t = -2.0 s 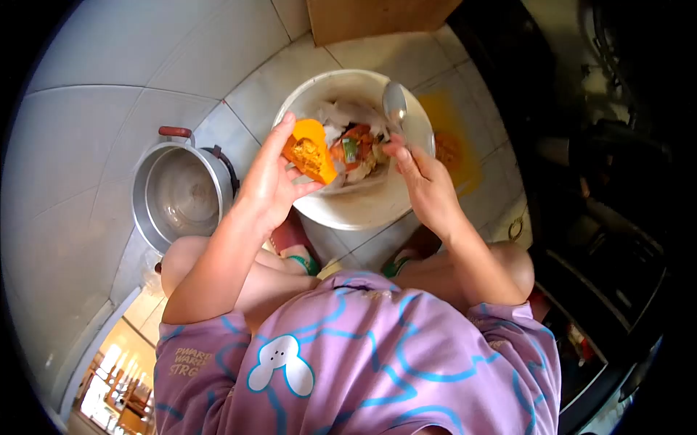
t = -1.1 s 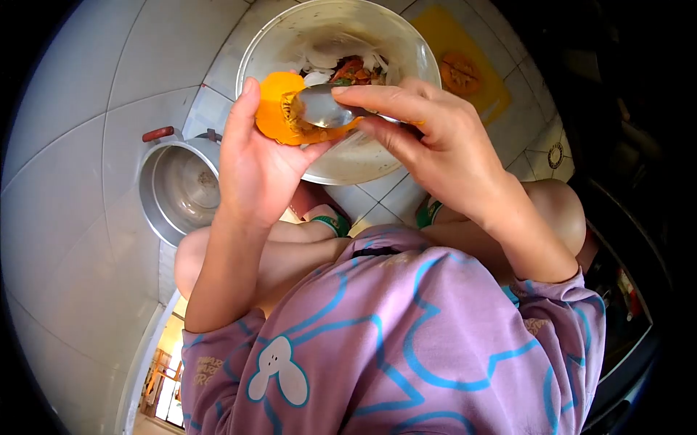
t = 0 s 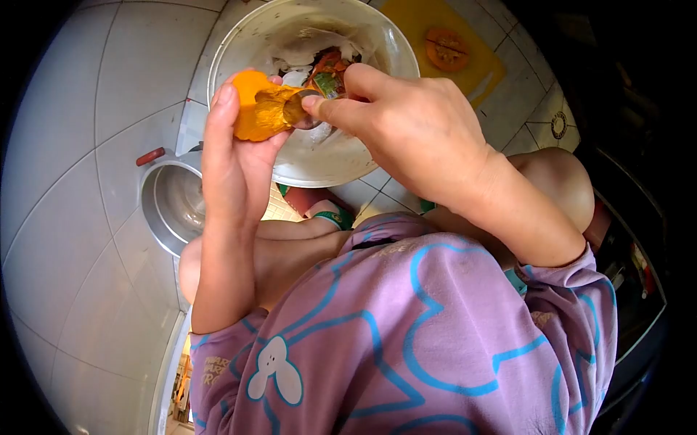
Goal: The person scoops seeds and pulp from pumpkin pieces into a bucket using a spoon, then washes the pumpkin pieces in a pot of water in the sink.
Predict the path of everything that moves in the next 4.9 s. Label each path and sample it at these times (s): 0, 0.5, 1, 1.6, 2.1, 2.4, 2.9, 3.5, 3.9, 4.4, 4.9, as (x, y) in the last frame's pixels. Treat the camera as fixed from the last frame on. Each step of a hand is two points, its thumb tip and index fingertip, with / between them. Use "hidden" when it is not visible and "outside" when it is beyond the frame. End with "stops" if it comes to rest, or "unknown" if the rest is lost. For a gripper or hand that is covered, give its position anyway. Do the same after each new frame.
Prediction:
metal spoon: (305, 110) (318, 101) (317, 107) (309, 126) (303, 132) (316, 125) (317, 135) (302, 144) (302, 147) (312, 139) (324, 115)
orange pumpkin wedge: (265, 107) (270, 108) (278, 110) (275, 116) (276, 118) (285, 123) (292, 131) (284, 136) (281, 139) (282, 141) (267, 137)
left hand: (216, 91)/(257, 72) (229, 87)/(253, 74) (244, 90)/(262, 77) (243, 92)/(271, 81) (244, 90)/(276, 82) (249, 88)/(273, 80) (259, 88)/(285, 88) (246, 93)/(279, 97) (241, 96)/(277, 99) (238, 100)/(264, 98) (204, 111)/(244, 96)
right hand: (360, 127)/(333, 111) (369, 122)/(348, 104) (367, 114)/(334, 95) (368, 128)/(337, 117) (314, 131)/(326, 129) (338, 136)/(347, 124) (348, 147)/(358, 137) (338, 148)/(339, 136) (330, 156)/(335, 143) (336, 143)/(345, 132) (328, 119)/(350, 124)

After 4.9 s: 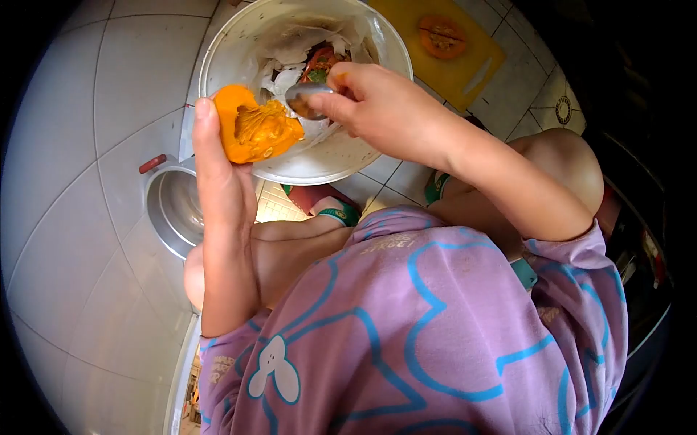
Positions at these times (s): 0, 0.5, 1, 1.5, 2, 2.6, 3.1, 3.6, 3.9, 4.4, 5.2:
metal spoon: (309, 100) (302, 107) (303, 147) (302, 159) (307, 126) (292, 97) (301, 104) (301, 105) (310, 92) (283, 70) (280, 91)
orange pumpkin wedge: (256, 126) (265, 136) (273, 126) (264, 124) (216, 120) (245, 114) (249, 98) (226, 115) (204, 121) (207, 112) (207, 103)
left hand: (192, 106)/(232, 89) (203, 105)/(251, 92) (242, 101)/(270, 94) (215, 96)/(248, 88) (145, 112)/(184, 87) (203, 92)/(218, 74) (255, 93)/(244, 76) (172, 107)/(196, 89) (136, 131)/(173, 96) (138, 128)/(185, 83) (139, 129)/(179, 79)
right hand: (312, 103)/(338, 107) (287, 130)/(280, 114) (318, 138)/(313, 122) (315, 137)/(311, 130) (320, 110)/(314, 101) (290, 106)/(291, 94) (290, 119)/(311, 92) (304, 108)/(301, 98) (318, 96)/(304, 89) (281, 87)/(301, 78) (283, 102)/(298, 91)

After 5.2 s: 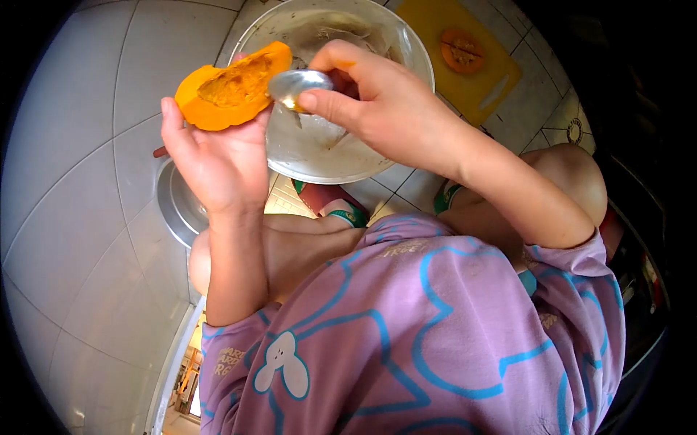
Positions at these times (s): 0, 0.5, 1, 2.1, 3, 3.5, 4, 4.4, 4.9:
metal spoon: (307, 85) (299, 55) (293, 24) (292, 102) (283, 102) (281, 105) (290, 100) (292, 117) (285, 114)
orange pumpkin wedge: (232, 89) (234, 97) (261, 87) (275, 86) (280, 87) (278, 85) (273, 82) (278, 86) (278, 91)
left hand: (160, 107)/(205, 63) (166, 111)/(214, 72) (204, 88)/(252, 60) (219, 84)/(259, 57) (228, 88)/(267, 59) (226, 88)/(268, 58) (213, 81)/(258, 49) (213, 81)/(261, 49) (220, 82)/(268, 51)
right hand: (309, 96)/(324, 87) (297, 69)/(303, 76) (296, 30)/(293, 27) (331, 110)/(302, 99) (322, 116)/(298, 97) (325, 123)/(296, 94) (307, 104)/(292, 88) (315, 119)/(298, 108) (315, 114)/(297, 102)

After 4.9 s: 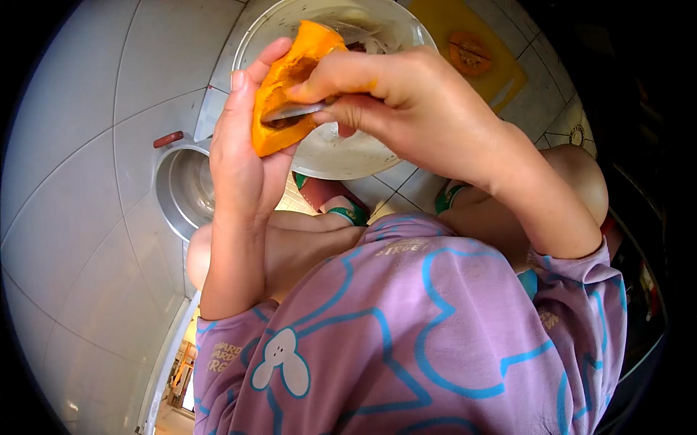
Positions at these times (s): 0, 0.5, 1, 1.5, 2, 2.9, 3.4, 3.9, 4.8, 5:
metal spoon: (298, 110) (310, 121) (321, 85) (307, 118) (310, 112) (325, 80) (323, 78) (330, 104) (340, 92) (343, 107)
orange pumpkin wedge: (289, 86) (294, 86) (270, 85) (293, 81) (303, 82) (299, 93) (293, 101) (289, 124) (268, 109) (264, 132)
left hand: (230, 74)/(279, 45) (240, 69)/(284, 48) (228, 73)/(261, 48) (265, 74)/(280, 57) (278, 73)/(286, 60) (265, 71)/(302, 72) (270, 81)/(299, 72) (243, 94)/(280, 70) (301, 140)/(259, 74) (296, 160)/(239, 84)
right hand: (329, 111)/(311, 98) (351, 115)/(317, 112) (342, 103)/(334, 86) (319, 123)/(342, 121) (342, 117)/(349, 114) (353, 93)/(367, 90) (340, 94)/(361, 96) (351, 113)/(369, 112) (357, 95)/(351, 114) (362, 113)/(357, 124)

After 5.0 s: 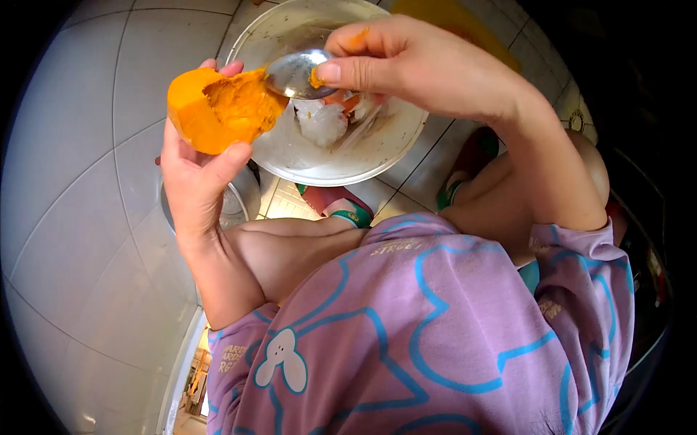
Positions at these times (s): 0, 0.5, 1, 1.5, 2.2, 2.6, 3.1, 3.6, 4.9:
metal spoon: (305, 75) (282, 152) (278, 163) (273, 193) (324, 94) (298, 95) (304, 83) (298, 100) (313, 76)
orange pumpkin wedge: (225, 109) (233, 142) (238, 147) (245, 199) (261, 116) (244, 110) (234, 108) (250, 111) (192, 109)
left hand: (253, 131)/(204, 68) (268, 190)/(221, 86) (266, 191)/(229, 99) (265, 235)/(231, 160) (269, 145)/(239, 85) (248, 130)/(227, 79) (245, 130)/(213, 79) (270, 152)/(240, 80) (153, 123)/(185, 78)
right hand: (321, 75)/(325, 94) (267, 139)/(319, 136) (272, 153)/(316, 132) (278, 205)/(308, 187) (332, 105)/(357, 96) (300, 99)/(337, 98) (317, 92)/(331, 95) (306, 106)/(327, 99) (325, 84)/(339, 85)

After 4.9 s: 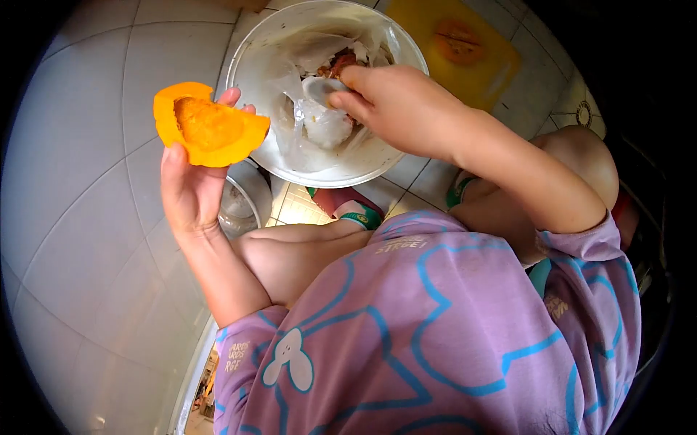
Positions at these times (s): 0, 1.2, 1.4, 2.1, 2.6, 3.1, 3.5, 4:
metal spoon: (327, 92) hidden hidden hidden hidden (288, 57) (285, 105) (279, 112)
orange pumpkin wedge: (209, 126) (459, 153) (454, 110) (415, 71) (415, 71) hidden hidden hidden
orange pumpkin wedge: (456, 49) (456, 49) (456, 49) (456, 49) (492, 69) (310, 132) (277, 136) (286, 132)
left hand: (171, 143)/(200, 94) (441, 135)/(454, 135) (442, 99)/(444, 98) (435, 57)/(430, 62) (482, 74)/(469, 50) (279, 98)/(297, 88) (242, 118)/(264, 99) (237, 116)/(271, 94)

